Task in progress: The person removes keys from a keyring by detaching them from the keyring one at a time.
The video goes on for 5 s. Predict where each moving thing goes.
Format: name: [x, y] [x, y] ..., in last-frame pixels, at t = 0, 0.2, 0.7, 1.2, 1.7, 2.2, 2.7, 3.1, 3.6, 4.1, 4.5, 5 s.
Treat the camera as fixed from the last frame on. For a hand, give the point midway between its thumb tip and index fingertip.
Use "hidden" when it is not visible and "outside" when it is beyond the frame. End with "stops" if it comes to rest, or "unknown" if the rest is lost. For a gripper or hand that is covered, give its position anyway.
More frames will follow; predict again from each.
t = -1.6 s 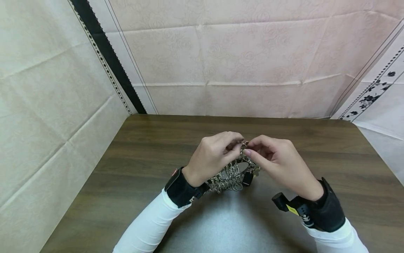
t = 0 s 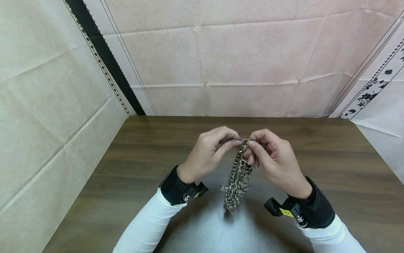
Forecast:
key with red tag: hidden [246, 141] [246, 141] [247, 140] [247, 140] [245, 140] [243, 140] [242, 147] [240, 155] [238, 164] [238, 164] [238, 159]
right hand: [247, 145] [248, 144] [249, 144] [249, 143] [249, 143] [247, 144] [244, 146] [243, 149] [243, 154] [243, 152] [243, 152] [245, 149]

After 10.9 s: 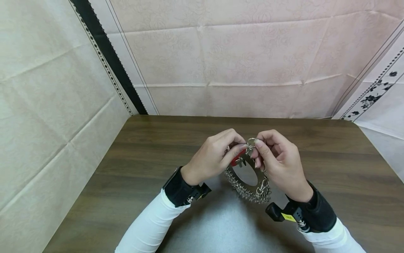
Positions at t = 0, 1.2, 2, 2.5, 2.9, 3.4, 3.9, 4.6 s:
key with red tag: [241, 154] hidden [234, 144] [227, 139] [219, 139] [217, 147] [218, 152] [215, 155]
left hand: [244, 148] [245, 151] [233, 135] [223, 131] [218, 131] [216, 138] [217, 145] [209, 146]

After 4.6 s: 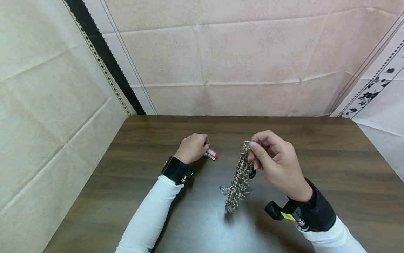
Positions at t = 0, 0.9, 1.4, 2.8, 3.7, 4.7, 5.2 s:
large metal keyring disc with many small rings and keys: [239, 178] [231, 179] [229, 178] [225, 172] [234, 174] [243, 179] [239, 178]
left hand: [207, 146] [235, 142] [239, 148] [233, 141] [236, 141] [249, 154] [254, 171]
right hand: [249, 146] [245, 149] [244, 150] [244, 157] [250, 157] [257, 149] [257, 149]

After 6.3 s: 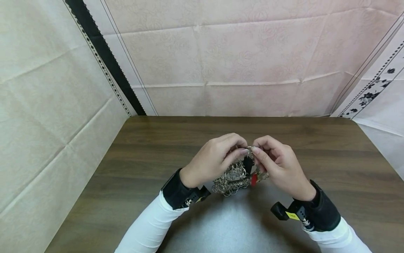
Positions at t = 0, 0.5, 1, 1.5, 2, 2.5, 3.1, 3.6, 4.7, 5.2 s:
left hand: [245, 151] [243, 148] [243, 148] [242, 150] [241, 148] [239, 147] [237, 143] [237, 143] [242, 150] [245, 151]
right hand: [251, 152] [248, 152] [244, 154] [248, 152] [249, 151] [241, 157] [246, 153] [251, 148] stops

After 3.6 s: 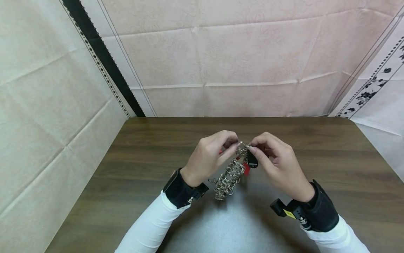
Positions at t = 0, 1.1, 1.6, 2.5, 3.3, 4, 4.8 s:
large metal keyring disc with many small rings and keys: [230, 176] [234, 179] [234, 182] [235, 179] [237, 179] [239, 180] [242, 182]
left hand: [236, 143] [240, 150] [244, 151] [239, 145] [244, 146] [240, 148] [241, 148]

